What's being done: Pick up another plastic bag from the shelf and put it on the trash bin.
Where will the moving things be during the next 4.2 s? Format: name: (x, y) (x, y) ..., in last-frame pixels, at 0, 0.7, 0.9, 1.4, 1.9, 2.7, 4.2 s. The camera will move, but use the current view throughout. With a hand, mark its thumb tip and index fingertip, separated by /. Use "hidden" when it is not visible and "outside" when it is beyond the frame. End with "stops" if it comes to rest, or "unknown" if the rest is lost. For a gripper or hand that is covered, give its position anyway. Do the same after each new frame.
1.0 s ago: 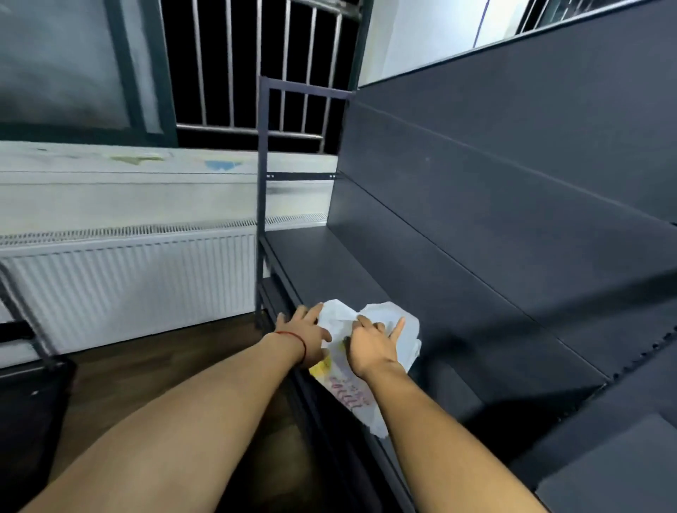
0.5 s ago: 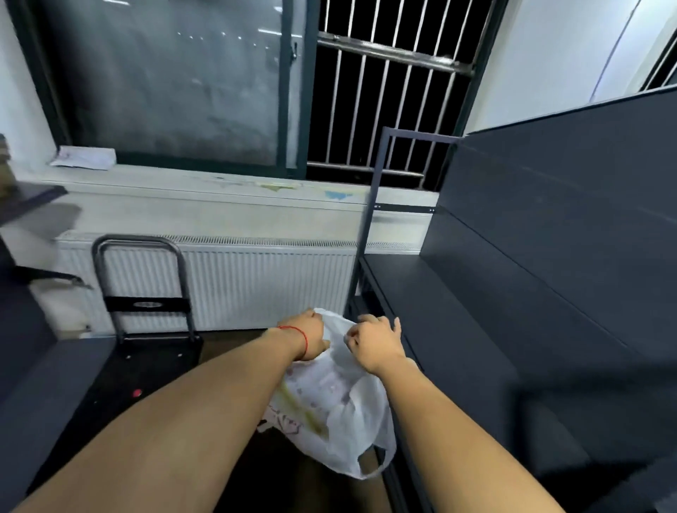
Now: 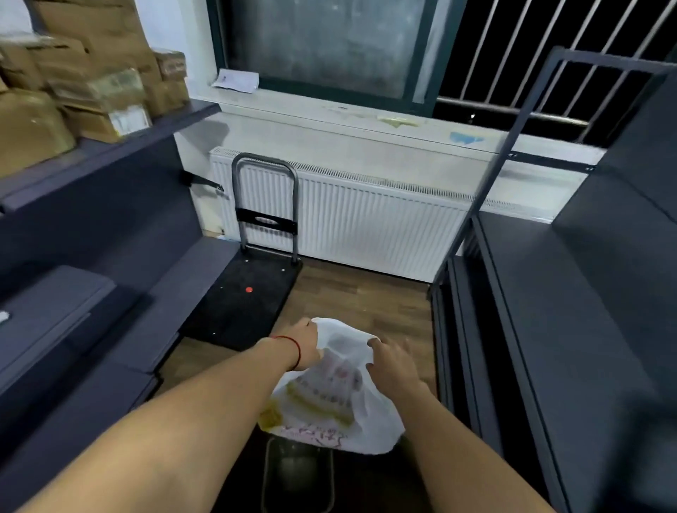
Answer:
white plastic bag with red and yellow print: (331, 389) (301, 450) (285, 472) (291, 484) (296, 482) (298, 482) (301, 479)
left hand: (322, 348)/(312, 325) (287, 411)/(282, 388) (275, 435)/(272, 413) (279, 452)/(276, 432) (282, 464)/(278, 438) (286, 468)/(278, 431) (278, 431)/(272, 435)
right hand: (369, 362)/(369, 343) (339, 416)/(340, 393) (323, 437)/(326, 414) (321, 452)/(322, 432) (326, 465)/(325, 437) (315, 481)/(327, 441) (322, 449)/(330, 440)

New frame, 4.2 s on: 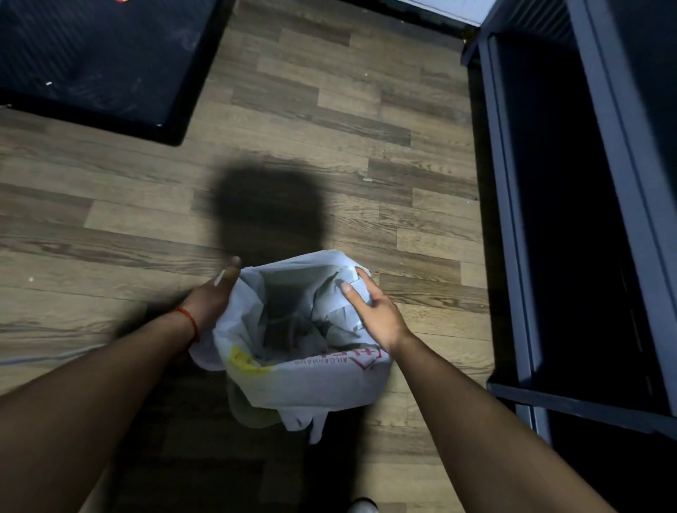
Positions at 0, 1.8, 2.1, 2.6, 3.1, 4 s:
white plastic bag with red and yellow print: (301, 336) (293, 352) (294, 342) (300, 341) (304, 332) (333, 337)
left hand: (238, 257)/(228, 267) (200, 370)/(221, 377) (200, 349)/(212, 354) (276, 301)/(267, 274) (270, 290)/(263, 255) (325, 285)/(331, 255)
right hand: (343, 282)/(352, 266) (374, 379)/(371, 348) (384, 348)/(378, 337) (366, 280)/(346, 279) (336, 282)/(345, 251) (289, 347)/(304, 310)

